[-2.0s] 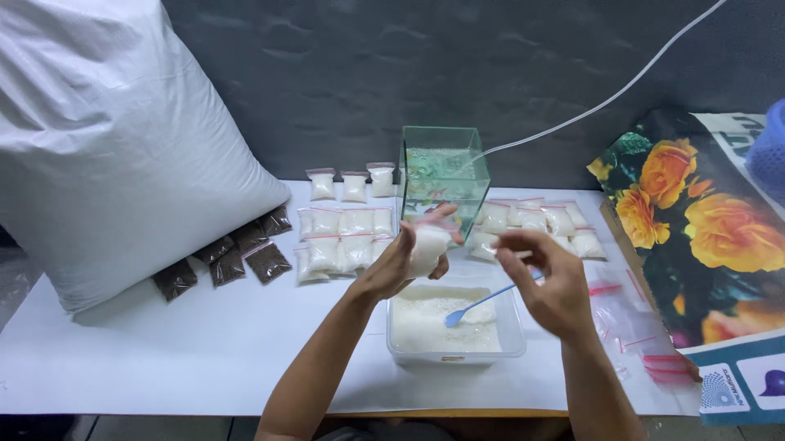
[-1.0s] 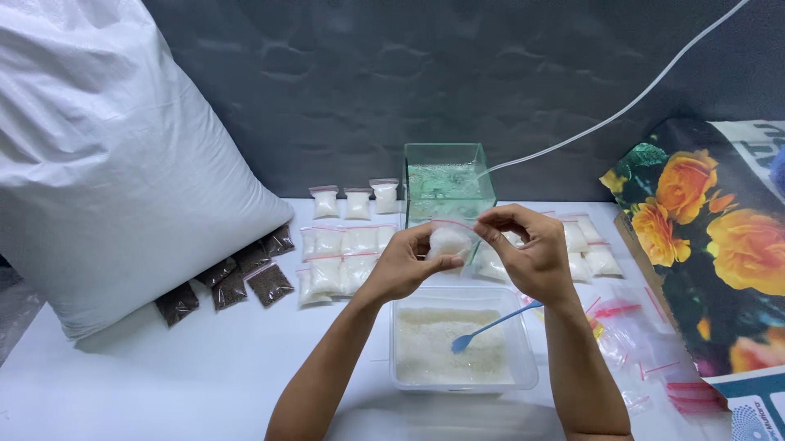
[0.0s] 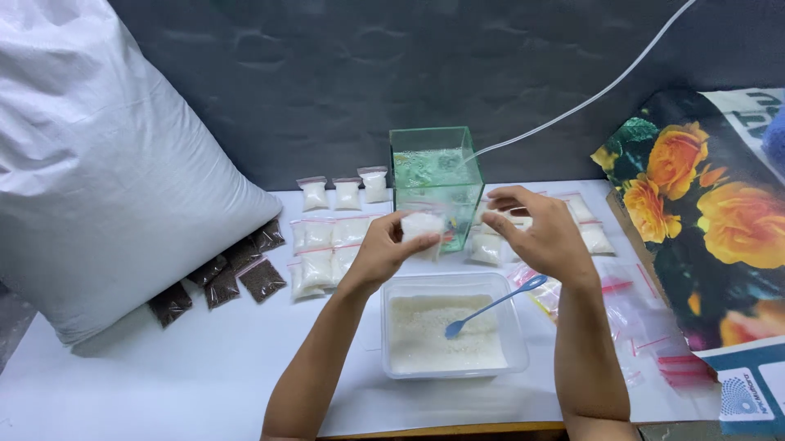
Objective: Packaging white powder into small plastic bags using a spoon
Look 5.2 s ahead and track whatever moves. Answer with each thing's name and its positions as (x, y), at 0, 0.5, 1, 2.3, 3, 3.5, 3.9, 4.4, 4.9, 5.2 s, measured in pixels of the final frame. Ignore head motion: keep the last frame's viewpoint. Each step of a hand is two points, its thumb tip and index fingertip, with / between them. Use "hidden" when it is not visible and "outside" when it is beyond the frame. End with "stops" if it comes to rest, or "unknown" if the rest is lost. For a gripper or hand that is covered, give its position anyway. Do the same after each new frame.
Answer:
blue plastic spoon: (493, 305) (484, 308) (456, 307) (478, 321) (502, 273) (468, 311) (477, 337) (516, 299) (516, 271) (519, 290)
small zip bag of white powder: (422, 233) (398, 229) (412, 259) (418, 271) (421, 270) (419, 266) (418, 266) (418, 267) (414, 267) (413, 260)
left hand: (434, 235)/(429, 218) (390, 208)/(407, 194) (416, 264)/(425, 229) (439, 283)/(437, 243) (437, 286)/(437, 245) (426, 274)/(432, 242) (428, 274)/(432, 244) (433, 278)/(432, 241) (424, 275)/(428, 241) (408, 265)/(423, 240)
right hand: (485, 212)/(492, 197) (506, 279)/(515, 274) (476, 301)/(489, 284) (509, 293)/(506, 286) (552, 260)/(555, 258) (498, 297)/(490, 299) (505, 311)/(495, 313) (564, 284)/(557, 277) (572, 270)/(570, 267) (565, 282)/(564, 279)

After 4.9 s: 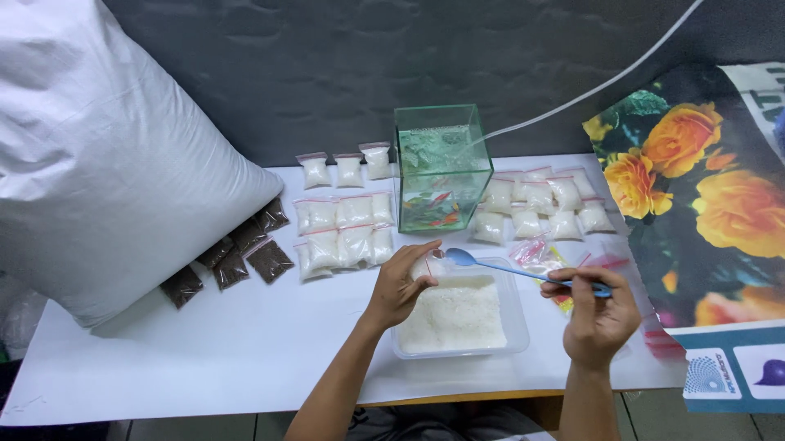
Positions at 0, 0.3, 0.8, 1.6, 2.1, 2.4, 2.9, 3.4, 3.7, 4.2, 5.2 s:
blue plastic spoon: (525, 273) (525, 287) (485, 326) (503, 275) (498, 318) (484, 314) stops
small zip bag of white powder: (426, 268) (425, 262) (419, 262) (425, 266) (392, 252) (422, 269) (461, 246) (451, 233) (456, 228) (460, 234) (463, 230)
left hand: (437, 278)/(439, 241) (422, 271)/(434, 239) (405, 267)/(432, 253) (428, 280)/(436, 242) (369, 250)/(406, 230) (422, 284)/(442, 252) (480, 264)/(472, 197) (451, 215)/(451, 206) (464, 224)/(459, 208) (465, 224)/(462, 219) (453, 212)/(453, 212)
right hand: (579, 274)/(577, 271) (570, 280)/(569, 276) (507, 304)/(501, 305) (554, 274)/(549, 272) (532, 296)/(531, 289) (534, 286)/(541, 279) (488, 239)/(486, 242) (470, 220)/(473, 218) (478, 216)/(479, 219) (475, 221)/(475, 224) (471, 219)/(472, 218)

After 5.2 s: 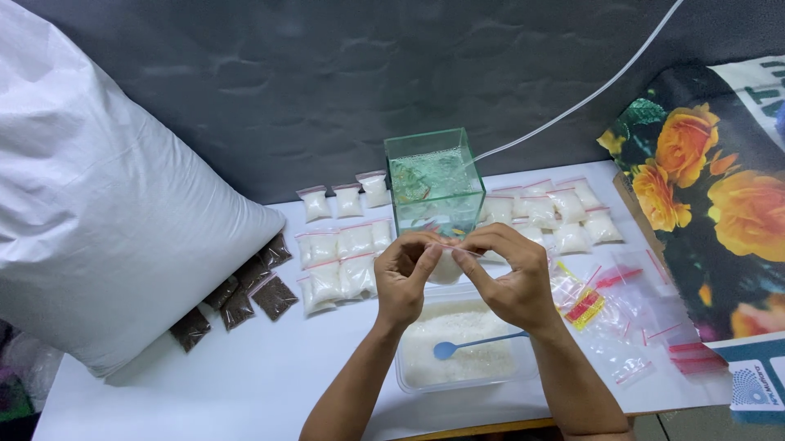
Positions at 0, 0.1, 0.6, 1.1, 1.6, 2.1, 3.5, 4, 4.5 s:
small zip bag of white powder: (444, 263) (444, 263) (444, 266) (430, 266) (422, 258) (461, 282) (508, 243) stops
small clear zip bag with red seal: (627, 363) (627, 363) (627, 363) (627, 363) (627, 363) (627, 363) (595, 347) (641, 354) (488, 319)
left hand: (437, 244)/(438, 243) (436, 243)/(437, 243) (447, 246)/(448, 243) (430, 247)/(431, 241) (401, 231)/(405, 231) (447, 251)/(449, 252) (419, 265)/(412, 227) (426, 276)/(424, 239) (465, 303)/(470, 287)
right hand: (454, 250)/(454, 250) (454, 251)/(455, 251) (455, 252)/(451, 252) (451, 263)/(444, 258) (505, 258)/(502, 244) (455, 312)/(456, 285) (588, 356)/(602, 316) (638, 361)/(640, 335) (501, 302)/(502, 285)

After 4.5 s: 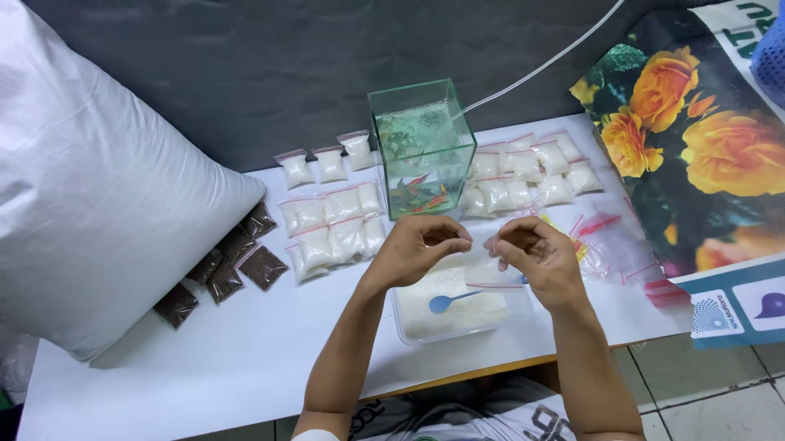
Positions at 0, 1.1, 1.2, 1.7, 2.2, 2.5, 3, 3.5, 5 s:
small clear zip bag with red seal: (492, 261) (457, 250) (459, 248) (457, 258) (447, 268) (448, 270) (448, 257) (453, 259) (426, 260)
left hand: (469, 247)/(472, 231) (456, 265)/(450, 252) (458, 268)/(449, 254) (442, 279)/(440, 261) (464, 288)/(450, 260) (467, 291)/(463, 241) (448, 279)/(450, 229) (460, 271)/(458, 235) (450, 267)/(436, 228)
right hand: (501, 245)/(501, 229) (457, 263)/(465, 239) (458, 266)/(466, 240) (451, 277)/(459, 254) (463, 261)/(473, 256) (462, 261)/(465, 255) (459, 266)/(467, 241) (464, 263)/(468, 243) (504, 267)/(487, 267)

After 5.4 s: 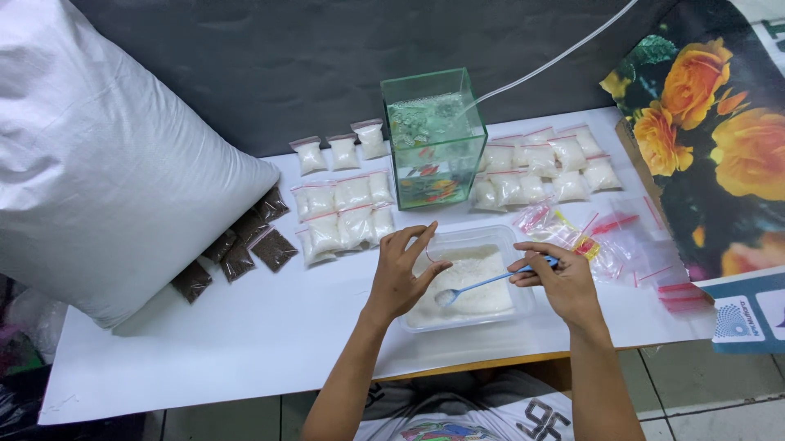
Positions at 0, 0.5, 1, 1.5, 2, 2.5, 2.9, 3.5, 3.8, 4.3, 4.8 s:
blue plastic spoon: (493, 279) (526, 246) (486, 260) (492, 255) (480, 281) (493, 272) (521, 240) (525, 244) (479, 279) (497, 291) (529, 252)
right hand: (527, 254)/(517, 245) (573, 230)/(565, 220) (525, 255)/(513, 249) (512, 241)/(515, 238) (501, 257)/(495, 251) (523, 244)/(522, 233) (565, 223)/(571, 215) (570, 236)/(565, 232) (500, 269)/(493, 264) (523, 266)/(515, 259) (574, 237)/(570, 229)

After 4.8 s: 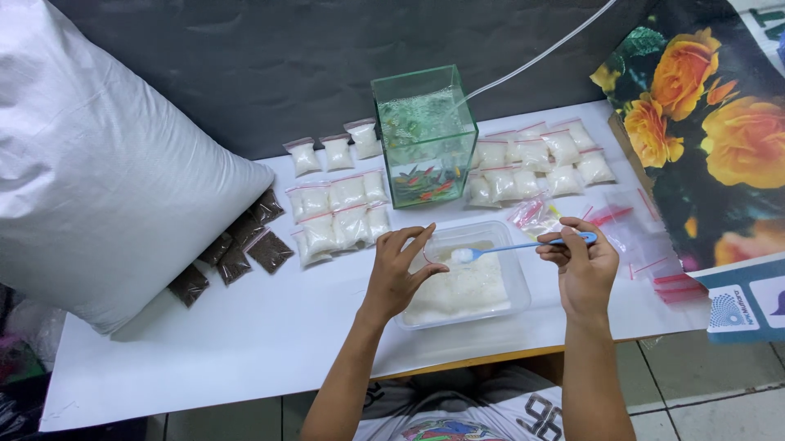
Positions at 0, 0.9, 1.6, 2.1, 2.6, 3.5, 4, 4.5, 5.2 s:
blue plastic spoon: (522, 246) (516, 247) (473, 294) (497, 274) (498, 252) (484, 254) (456, 284) (486, 287) (515, 247)
small clear zip bag with red seal: (421, 254) (427, 251) (406, 259) (421, 268) (421, 268) (397, 266) (391, 262) (422, 266) (422, 266)
left hand: (444, 267)/(434, 224) (442, 264)/(429, 224) (428, 275)/(411, 228) (447, 286)/(433, 234) (448, 286)/(432, 235) (422, 278)/(407, 234) (414, 278)/(393, 228) (446, 284)/(434, 233) (445, 283)/(437, 236)
right hand: (566, 230)/(562, 222) (569, 243)/(567, 236) (491, 268)/(481, 259) (532, 250)/(531, 243) (543, 235)/(546, 228) (541, 249)/(540, 244) (480, 267)/(471, 261) (508, 258)/(499, 245) (565, 229)/(568, 221)

